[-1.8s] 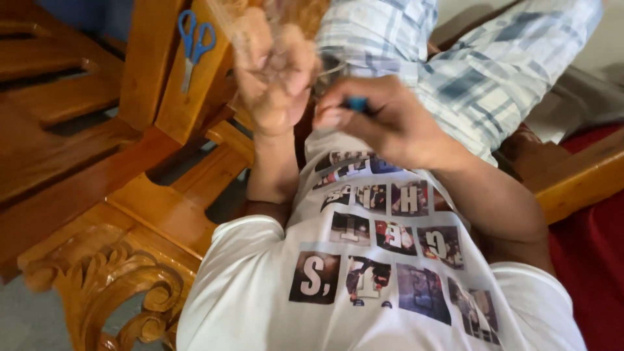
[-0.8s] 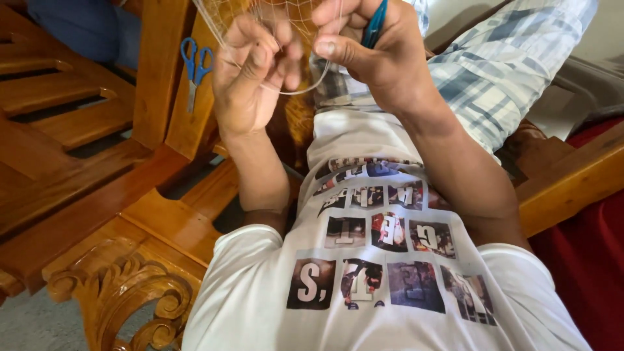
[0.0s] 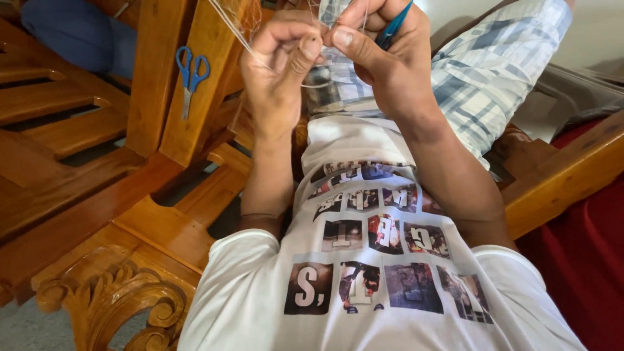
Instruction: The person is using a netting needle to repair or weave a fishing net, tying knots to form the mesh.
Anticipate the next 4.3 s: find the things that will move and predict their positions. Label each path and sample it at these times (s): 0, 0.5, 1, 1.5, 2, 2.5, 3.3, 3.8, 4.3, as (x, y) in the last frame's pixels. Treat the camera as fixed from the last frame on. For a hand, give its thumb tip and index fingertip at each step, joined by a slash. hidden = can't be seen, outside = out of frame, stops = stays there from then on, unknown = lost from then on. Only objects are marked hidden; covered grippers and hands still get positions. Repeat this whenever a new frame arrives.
teal netting needle: (393, 26) (384, 32) (349, 101) (318, 163) (426, 134) (397, 43) (358, 82) (362, 110) (287, 281)
white fishing net: (283, 18) (296, 19) (298, 15) (287, 30) (279, 31) (268, 36) (246, 24) (273, 26) (262, 28)
left hand: (316, 47)/(314, 38) (313, 54)/(310, 48) (325, 63)/(325, 63) (319, 94)/(306, 62) (324, 89)/(310, 67) (303, 79)/(302, 74) (304, 108)/(308, 93) (298, 85)/(296, 83) (314, 109)/(275, 74)
right hand: (336, 33)/(344, 28) (339, 41)/(343, 43) unknown

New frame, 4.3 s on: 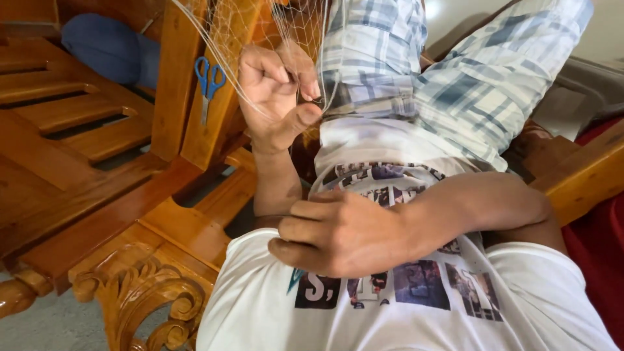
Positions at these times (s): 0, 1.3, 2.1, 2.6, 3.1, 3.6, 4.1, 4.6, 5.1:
teal netting needle: (295, 277) (327, 102) (361, 99) (473, 109) (396, 81) (415, 89) (418, 61) (368, 57) (357, 54)
white fishing net: (268, 37) (240, 60) (252, 49) (266, 43) (257, 48) (258, 56) (269, 61) (255, 67) (245, 67)
left hand: (319, 111)/(282, 79) (272, 94)/(273, 86) (281, 88)/(289, 85) (278, 84)/(284, 45) (275, 84)/(278, 73) (278, 97)/(279, 86) (295, 100)/(293, 89) (302, 115)/(296, 95) (299, 116)/(299, 100)
right hand: (279, 237)/(283, 242) (338, 89)/(345, 76) (340, 146)/(344, 153) (447, 128)/(415, 106) (366, 106)/(378, 65) (381, 112)/(362, 116) (376, 88)/(357, 98) (311, 86)/(294, 89) (303, 71)/(283, 80)

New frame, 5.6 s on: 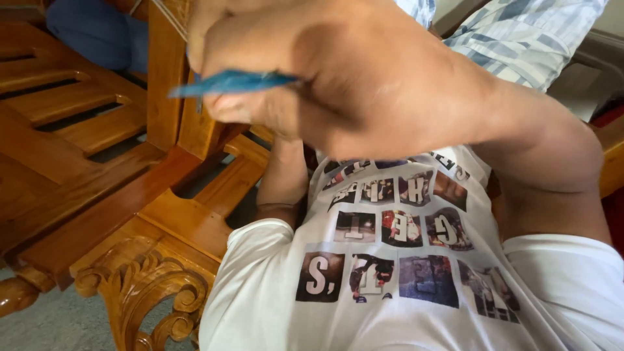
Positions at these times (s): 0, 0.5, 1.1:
teal netting needle: (234, 83) (305, 13) (322, 52)
white fishing net: (175, 18) (240, 32) (240, 38)
left hand: (252, 71)/(225, 63) (274, 53)/(276, 53) (268, 60)/(270, 65)
right hand: (246, 66)/(262, 79) (322, 27)/(363, 33) (334, 42)/(338, 49)

